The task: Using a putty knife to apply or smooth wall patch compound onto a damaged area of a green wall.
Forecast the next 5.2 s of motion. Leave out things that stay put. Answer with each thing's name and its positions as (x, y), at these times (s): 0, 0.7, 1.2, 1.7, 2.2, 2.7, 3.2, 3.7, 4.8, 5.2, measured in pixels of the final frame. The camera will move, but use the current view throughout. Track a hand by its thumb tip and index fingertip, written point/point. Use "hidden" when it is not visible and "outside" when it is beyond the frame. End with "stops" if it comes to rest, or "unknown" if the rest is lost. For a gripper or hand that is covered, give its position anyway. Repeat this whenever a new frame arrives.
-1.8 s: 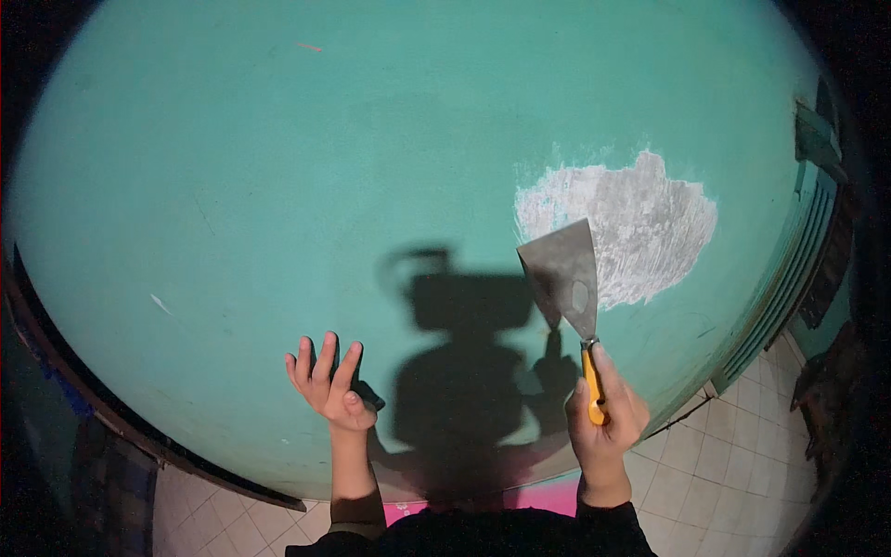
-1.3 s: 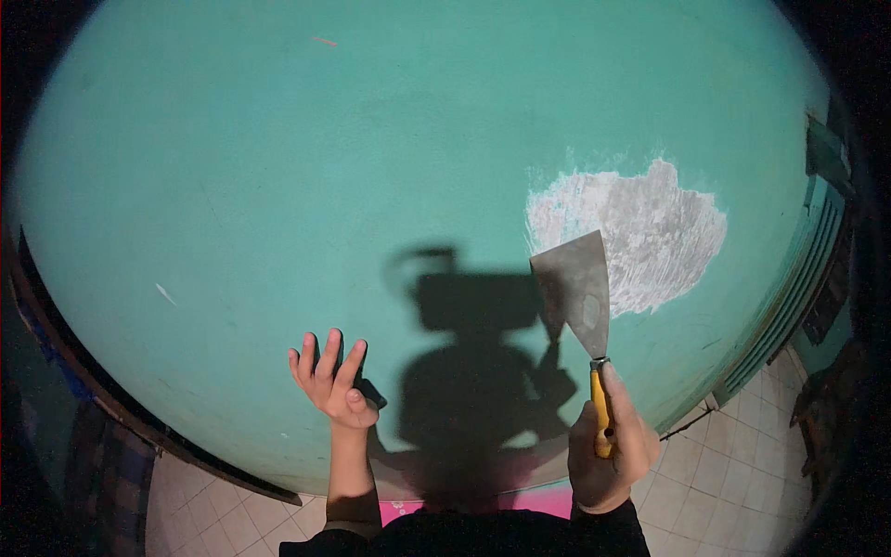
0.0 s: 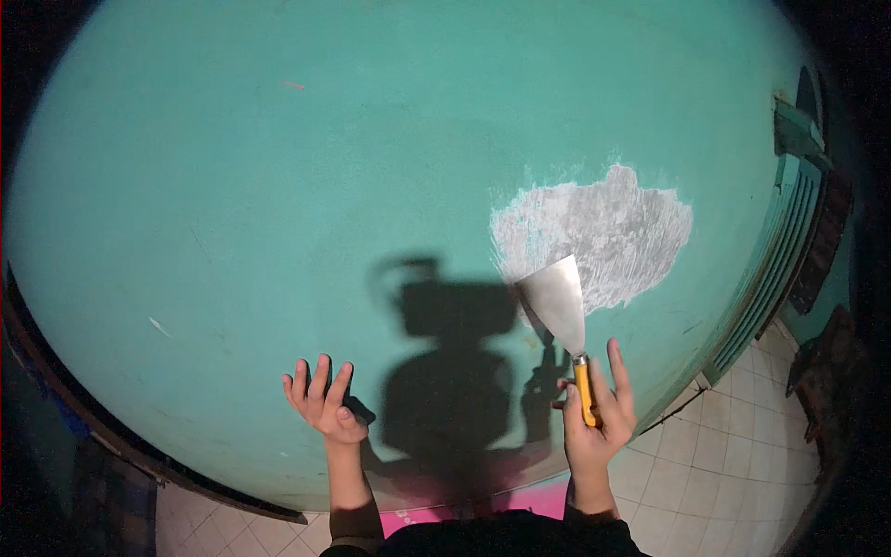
putty knife with yellow handle: (568, 326) (552, 326) (559, 333) (557, 332) (558, 329) (556, 319) (564, 327) (557, 328) (547, 291) (558, 297)
right hand: (578, 382)/(593, 356) (555, 396)/(557, 375) (558, 407)/(562, 386) (554, 396)/(556, 379) (557, 403)/(558, 385) (557, 390)/(557, 383) (562, 397)/(566, 386) (555, 404)/(557, 391) (550, 374)/(550, 364) (565, 366)/(588, 335)

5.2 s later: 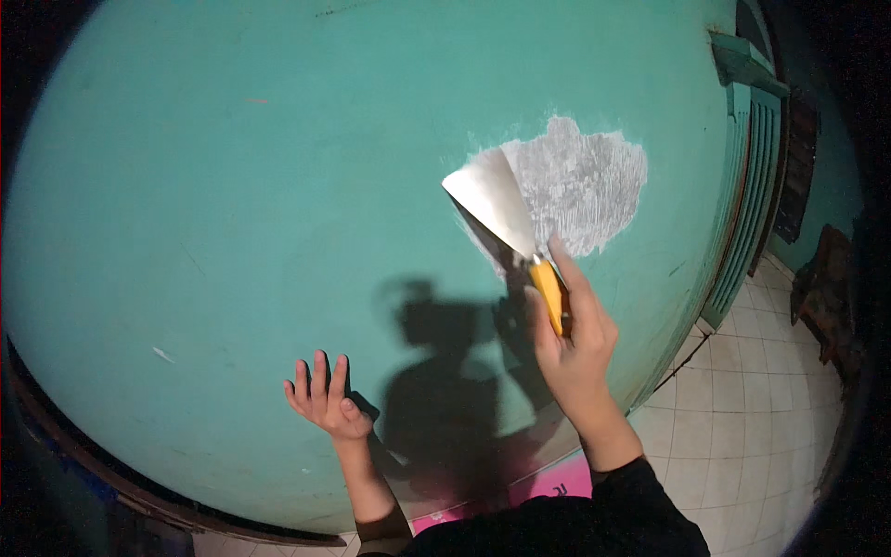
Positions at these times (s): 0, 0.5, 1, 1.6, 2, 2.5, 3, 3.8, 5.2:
putty knife with yellow handle: (517, 233) (545, 304) (530, 289) (529, 280) (544, 285) (521, 272) (518, 266) (553, 245) (544, 195)
left hand: (339, 399)/(337, 356) (343, 399)/(334, 356) (346, 396)/(338, 356) (348, 402)/(336, 364) (345, 400)/(331, 363) (357, 392)/(342, 355) (355, 393)/(343, 357) (353, 366)/(342, 321) (351, 370)/(345, 326)
right hand: (542, 298)/(554, 259) (568, 355)/(573, 320) (543, 347)/(548, 311) (547, 331)/(546, 306) (554, 339)/(562, 310) (533, 332)/(543, 300) (534, 323)/(543, 292) (561, 319)/(570, 282) (557, 280)/(572, 223)

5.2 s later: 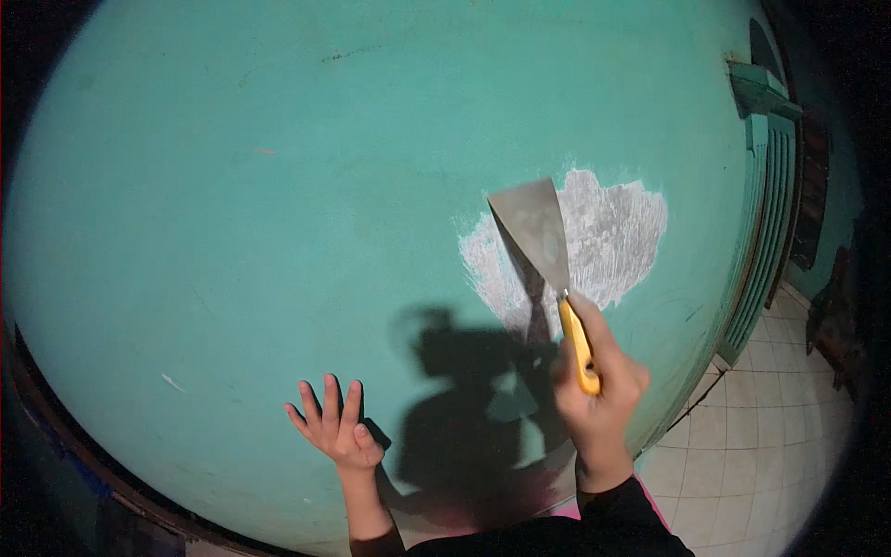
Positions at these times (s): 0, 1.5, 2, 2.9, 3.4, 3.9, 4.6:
putty knife with yellow handle: (553, 266) (535, 295) (556, 316) (545, 349) (533, 338) (532, 334) (540, 344)
right hand: (562, 351)/(579, 298) (554, 374)/(568, 321) (579, 391)/(582, 353) (565, 410)/(568, 378) (551, 402)/(554, 371) (559, 405)/(558, 371) (561, 408)/(563, 376)

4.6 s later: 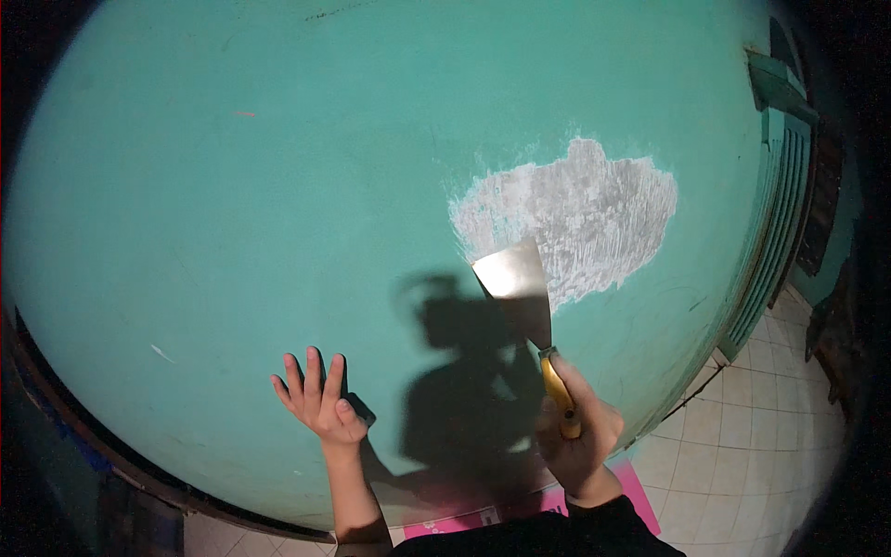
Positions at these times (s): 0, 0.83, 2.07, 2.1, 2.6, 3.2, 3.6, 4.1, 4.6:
putty knife with yellow handle: (535, 323) (529, 316) (533, 307) (534, 308) (538, 312) (537, 305) (550, 309) (555, 308) (559, 336)
right hand: (553, 395)/(558, 360) (549, 395)/(553, 357) (554, 393)/(560, 350) (554, 393)/(559, 350) (556, 396)/(562, 355) (553, 390)/(567, 347) (557, 395)/(583, 342) (563, 396)/(593, 343) (576, 402)/(585, 368)

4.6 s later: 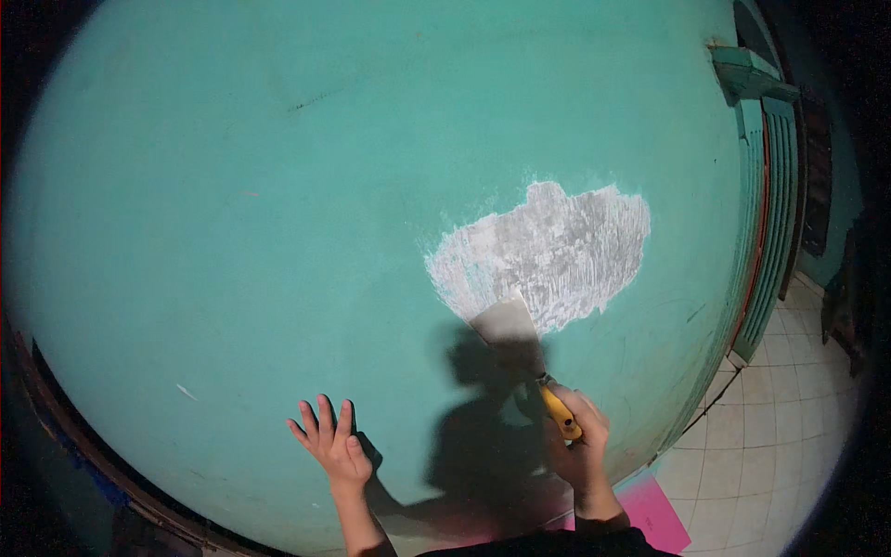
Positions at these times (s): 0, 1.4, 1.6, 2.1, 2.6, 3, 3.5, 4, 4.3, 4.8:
putty knife with yellow handle: (529, 359) (525, 308) (524, 314) (522, 315) (503, 306) (504, 307) (503, 306) (517, 294) (514, 289) (514, 284)
right hand: (552, 417)/(554, 386) (539, 380)/(546, 346) (536, 379)/(540, 345) (538, 381)/(541, 346) (522, 379)/(527, 344) (526, 382)/(524, 348) (522, 383)/(525, 348) (537, 370)/(536, 332) (540, 369)/(535, 327) (535, 363)/(534, 316)

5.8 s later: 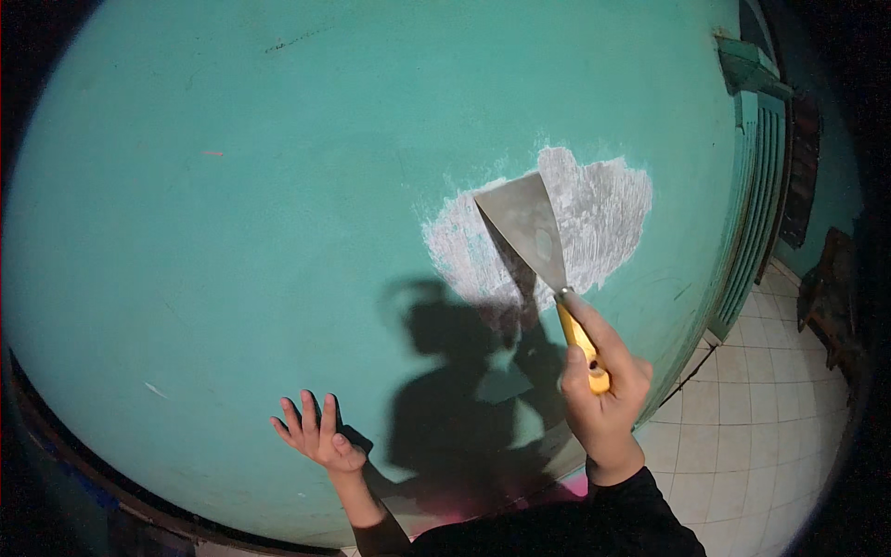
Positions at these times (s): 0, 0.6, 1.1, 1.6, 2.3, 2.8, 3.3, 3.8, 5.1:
putty knife with yellow handle: (547, 262) (537, 266) (529, 263) (529, 252) (531, 260) (522, 282) (527, 291) (511, 272) (510, 282)
right hand: (567, 350)/(576, 297) (568, 363)/(566, 314) (565, 360)/(560, 315) (550, 352)/(560, 298) (558, 351)/(564, 299) (532, 360)/(548, 314) (533, 361)/(547, 329) (527, 353)/(524, 333) (533, 356)/(527, 347)

